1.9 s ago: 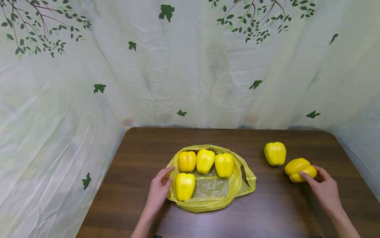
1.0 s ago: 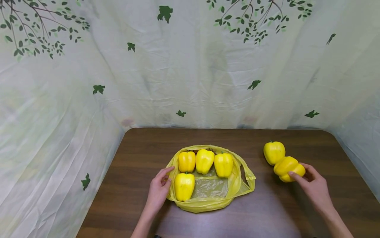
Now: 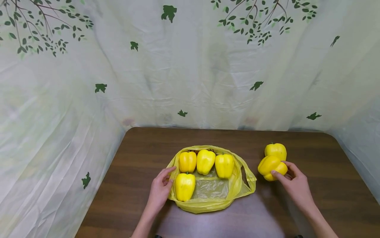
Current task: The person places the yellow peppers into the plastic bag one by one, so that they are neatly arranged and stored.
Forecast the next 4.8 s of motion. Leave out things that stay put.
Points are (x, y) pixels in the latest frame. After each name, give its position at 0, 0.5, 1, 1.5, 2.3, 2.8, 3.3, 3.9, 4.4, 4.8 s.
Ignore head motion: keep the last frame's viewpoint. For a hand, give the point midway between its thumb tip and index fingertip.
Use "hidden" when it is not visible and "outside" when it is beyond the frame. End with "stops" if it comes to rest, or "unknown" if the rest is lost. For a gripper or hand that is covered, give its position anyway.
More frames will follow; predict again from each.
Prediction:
orange-yellow bell pepper: (273, 168) (266, 167) (259, 166) (253, 171) (241, 177) (233, 180) (224, 182) (215, 184) (208, 187) (206, 187)
right hand: (268, 165) (261, 164) (253, 165) (247, 169) (234, 175) (226, 177) (217, 179) (207, 182) (201, 184) (198, 184)

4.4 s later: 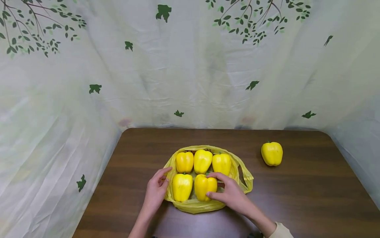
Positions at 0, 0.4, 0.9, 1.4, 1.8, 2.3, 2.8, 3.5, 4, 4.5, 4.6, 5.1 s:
right hand: (198, 185) (196, 185) (195, 183) (195, 182) (195, 181) (196, 180) (202, 179) (215, 177) (226, 175) (237, 171) (239, 170) (251, 166)

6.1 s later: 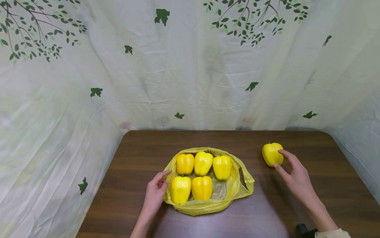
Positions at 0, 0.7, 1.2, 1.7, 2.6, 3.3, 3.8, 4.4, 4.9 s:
yellow bell pepper: (273, 155) (273, 155) (273, 154) (272, 153) (271, 157) (272, 160) (270, 163) (268, 170) (262, 175)
right hand: (268, 158) (270, 150) (269, 147) (268, 147) (268, 150) (269, 154) (269, 159) (267, 165) (260, 168)

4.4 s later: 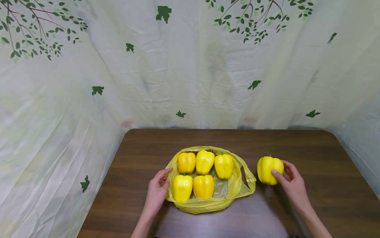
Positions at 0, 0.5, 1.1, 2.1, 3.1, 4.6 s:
yellow bell pepper: (270, 170) (264, 174) (258, 177) (246, 182) (232, 185) (224, 186)
right hand: (269, 165) (262, 168) (255, 170) (242, 174) (227, 178) (216, 183)

